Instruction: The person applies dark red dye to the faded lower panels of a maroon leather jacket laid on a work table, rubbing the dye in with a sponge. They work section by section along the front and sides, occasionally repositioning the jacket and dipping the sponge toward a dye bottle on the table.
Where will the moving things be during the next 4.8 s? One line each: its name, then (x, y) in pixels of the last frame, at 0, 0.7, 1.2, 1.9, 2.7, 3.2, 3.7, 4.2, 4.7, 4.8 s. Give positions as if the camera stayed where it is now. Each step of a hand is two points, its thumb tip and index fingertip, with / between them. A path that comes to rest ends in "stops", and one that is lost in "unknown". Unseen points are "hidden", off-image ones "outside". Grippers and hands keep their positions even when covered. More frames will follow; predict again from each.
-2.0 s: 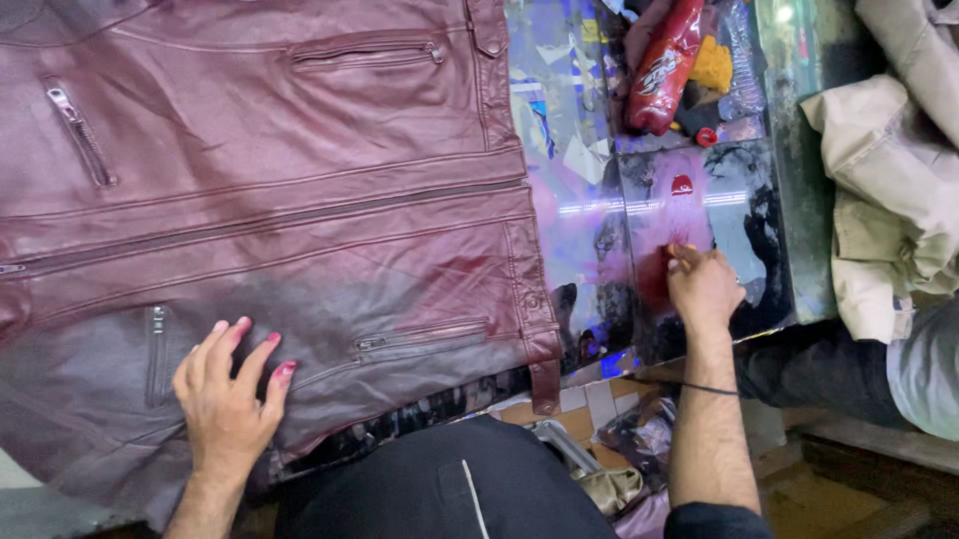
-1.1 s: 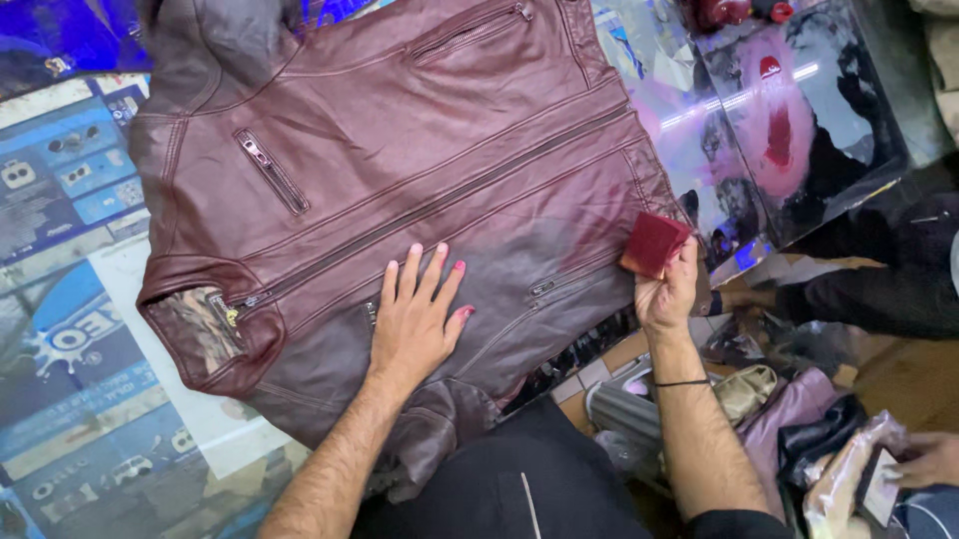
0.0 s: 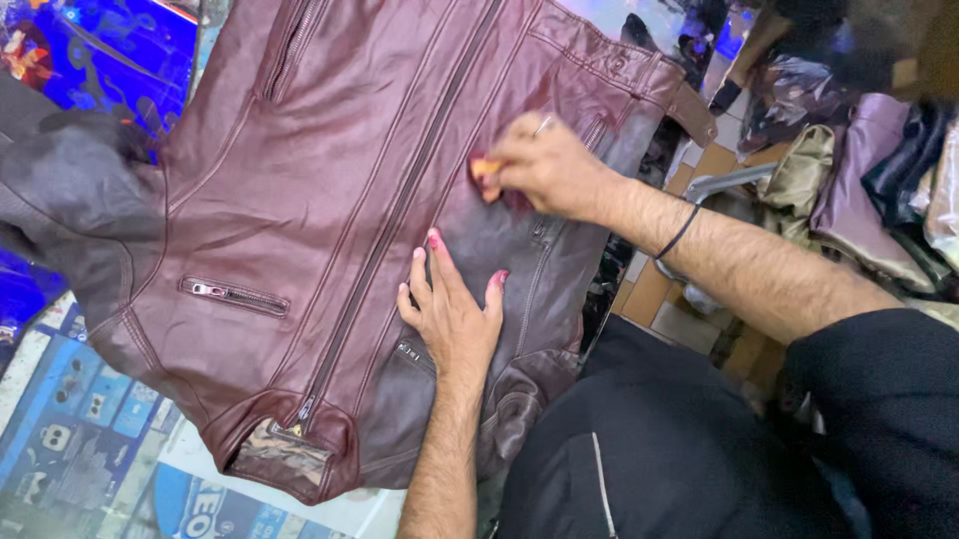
orange sponge stained with red dye: (485, 174) (559, 143) (502, 162) (477, 214) (464, 202) (447, 208) (468, 184) (452, 207) (451, 245) (450, 246)
left hand: (501, 275)/(433, 236) (504, 277)/(435, 235) (508, 276)/(436, 235) (503, 283)/(424, 244) (504, 282)/(422, 248) (502, 286)/(426, 247) (486, 306)/(395, 280) stops
right hand: (514, 173)/(502, 166) (569, 160)/(556, 170) (498, 190)/(501, 187) (499, 209)/(484, 213) (478, 213)/(464, 198) (467, 211)/(460, 205) (475, 213)/(466, 211) (465, 230)/(452, 220) (471, 261)/(447, 247) (470, 258)/(446, 256)

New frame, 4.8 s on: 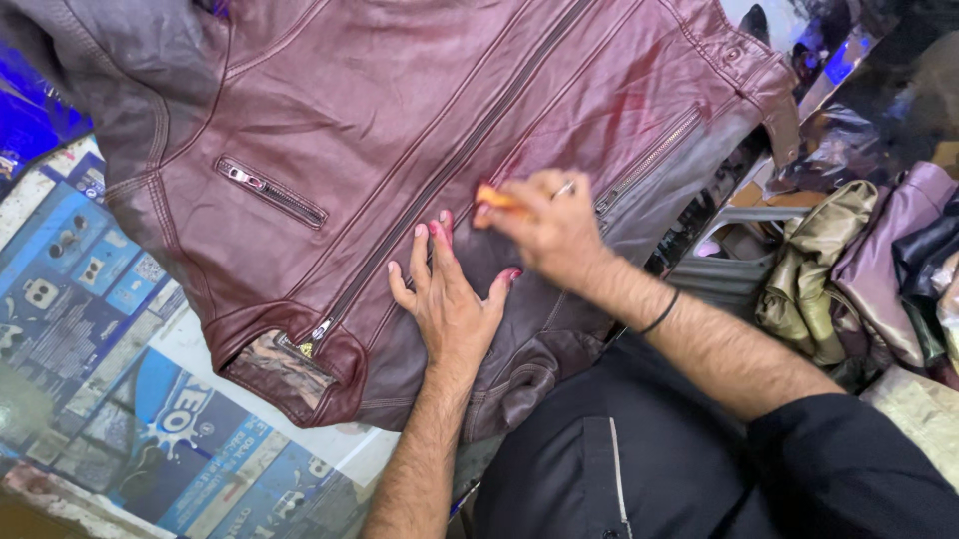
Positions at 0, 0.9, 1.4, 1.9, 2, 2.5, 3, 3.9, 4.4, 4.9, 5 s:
orange sponge stained with red dye: (494, 202) (538, 138) (538, 142) (566, 101) (516, 160) (627, 33) (560, 199) (567, 195) (578, 210) (667, 134) (621, 177)
left hand: (511, 275)/(434, 222) (515, 274)/(435, 220) (512, 275)/(434, 222) (516, 274)/(436, 222) (515, 276)/(435, 222) (515, 274)/(433, 222) (538, 278)/(466, 225) (566, 273)/(494, 219) (564, 274)/(492, 219) (614, 283)/(597, 229) (634, 289)/(620, 236)
right hand: (512, 221)/(488, 211) (562, 142)/(549, 117) (540, 163)/(525, 149) (554, 129)/(550, 104) (524, 186)/(507, 166) (626, 75)/(615, 59) (593, 192)/(572, 192) (594, 182)/(573, 189) (598, 224)/(589, 220) (661, 165)/(652, 150) (632, 202)/(616, 189)

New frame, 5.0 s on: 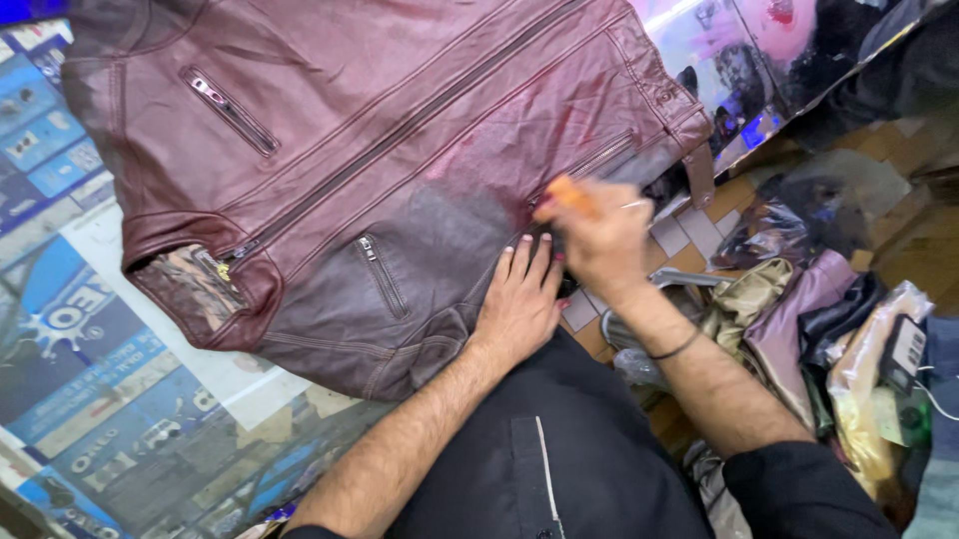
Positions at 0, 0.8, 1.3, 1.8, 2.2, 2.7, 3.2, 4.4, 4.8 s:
orange sponge stained with red dye: (565, 195) (628, 152) (647, 138) (613, 154) (627, 143) (644, 127) (571, 188) (662, 135) (621, 158)
left hand: (564, 303)/(558, 251) (568, 301)/(562, 264) (628, 290)/(632, 234) (616, 302)/(628, 245) (620, 300)/(634, 244) (624, 297)/(640, 239) stops
right hand: (572, 220)/(559, 204) (626, 167)/(618, 159) (636, 157)/(624, 145) (621, 165)/(613, 154) (628, 147)/(624, 127) (626, 147)/(620, 135) (589, 188)/(575, 170) (644, 152)/(641, 136) (620, 166)/(611, 154)

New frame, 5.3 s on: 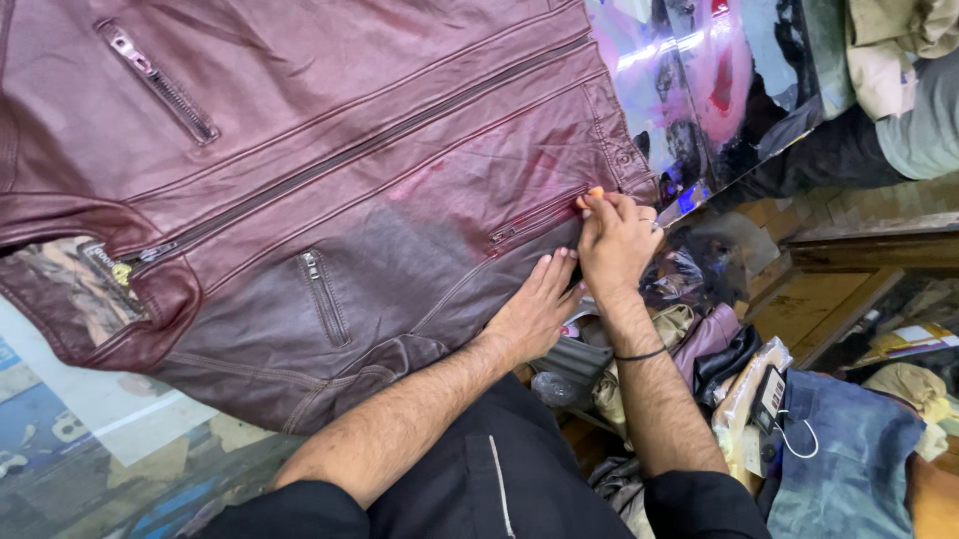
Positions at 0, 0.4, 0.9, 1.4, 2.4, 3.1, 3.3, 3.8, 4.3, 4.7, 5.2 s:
orange sponge stained with red dye: (593, 196) (562, 213) (511, 240) (595, 205) (563, 218) (576, 219) (594, 207) (615, 193) (594, 201) (534, 228) (562, 213)
left hand: (564, 328)/(583, 276) (558, 332)/(574, 276) (568, 331)/(582, 278) (558, 337)/(577, 286) (542, 334)/(555, 298) (541, 328)/(559, 297) (542, 329)/(560, 296) (543, 326)/(562, 294) (544, 325)/(563, 291) (551, 327)/(564, 288) (556, 327)/(567, 290)
right hand: (577, 218)/(571, 202) (551, 236)/(549, 219) (519, 257)/(513, 234) (587, 227)/(583, 212) (563, 235)/(562, 218) (571, 238)/(557, 219) (594, 226)/(582, 211) (603, 216)/(594, 198) (591, 219)/(581, 206) (534, 250)/(533, 227) (567, 235)/(559, 215)

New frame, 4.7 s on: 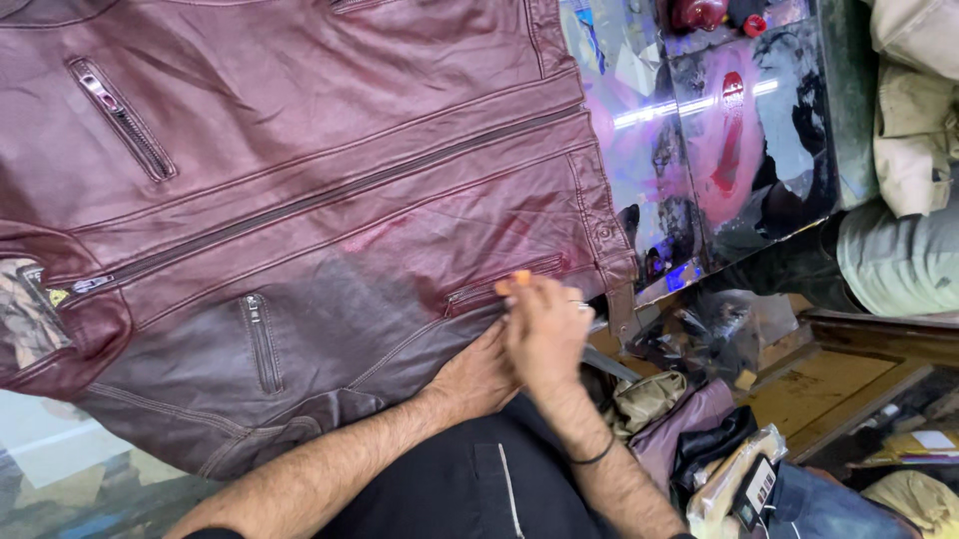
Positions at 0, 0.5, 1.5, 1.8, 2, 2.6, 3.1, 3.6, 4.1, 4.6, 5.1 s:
orange sponge stained with red dye: (515, 281) (544, 273) (549, 242) (489, 368) (460, 398) (515, 346) (725, 159) (740, 171) (724, 176) (567, 314) (491, 281)
left hand: (522, 384)/(542, 345) (526, 385)/(544, 349) (450, 329)/(439, 310) (439, 326)/(444, 303) (414, 307)/(421, 291) (474, 247)/(492, 213) (313, 376)/(305, 374) (297, 362)/(304, 353) (368, 342)/(373, 326) (425, 330)/(426, 303) (443, 340)/(434, 293)
right hand: (513, 304)/(514, 281) (546, 295)/(540, 274) (542, 266)/(535, 250) (512, 377)/(493, 364) (478, 402)/(461, 398) (543, 347)/(516, 338) (714, 162)/(728, 143) (720, 181)/(732, 162) (728, 176)/(719, 168) (582, 331)/(585, 292) (494, 298)/(483, 278)

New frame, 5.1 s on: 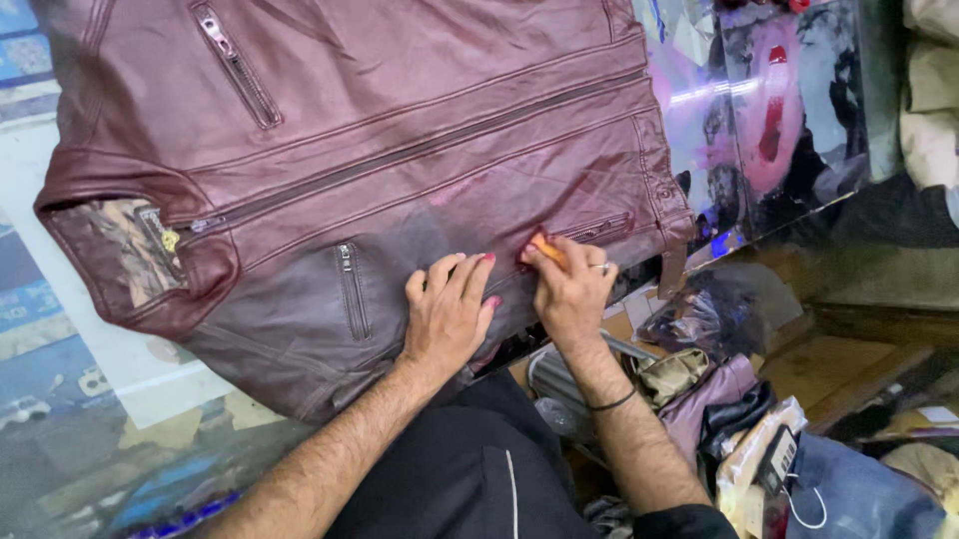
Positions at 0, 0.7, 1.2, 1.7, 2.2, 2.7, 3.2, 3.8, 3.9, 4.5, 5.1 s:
orange sponge stained with red dye: (542, 249) (563, 240) (557, 240) (521, 272) (550, 261) (562, 266) (506, 251) (632, 211) (591, 205) (543, 175) (526, 213)
left hand: (496, 306)/(491, 258) (499, 308)/(497, 257) (497, 309)/(495, 259) (495, 311)/(493, 258) (496, 309)/(493, 257) (493, 310)/(491, 260) (455, 318)/(444, 255) (452, 306)/(439, 244) (452, 294)/(439, 229) (446, 287)/(423, 216) (445, 287)/(422, 216)
right hand: (545, 265)/(536, 246) (551, 255)/(553, 241) (539, 265)/(540, 250) (526, 288)/(519, 271) (541, 280)/(540, 264) (543, 281)/(549, 265) (519, 268)/(508, 251) (606, 226)/(621, 202) (593, 235)/(590, 208) (562, 186)/(540, 188) (553, 211)/(542, 219)

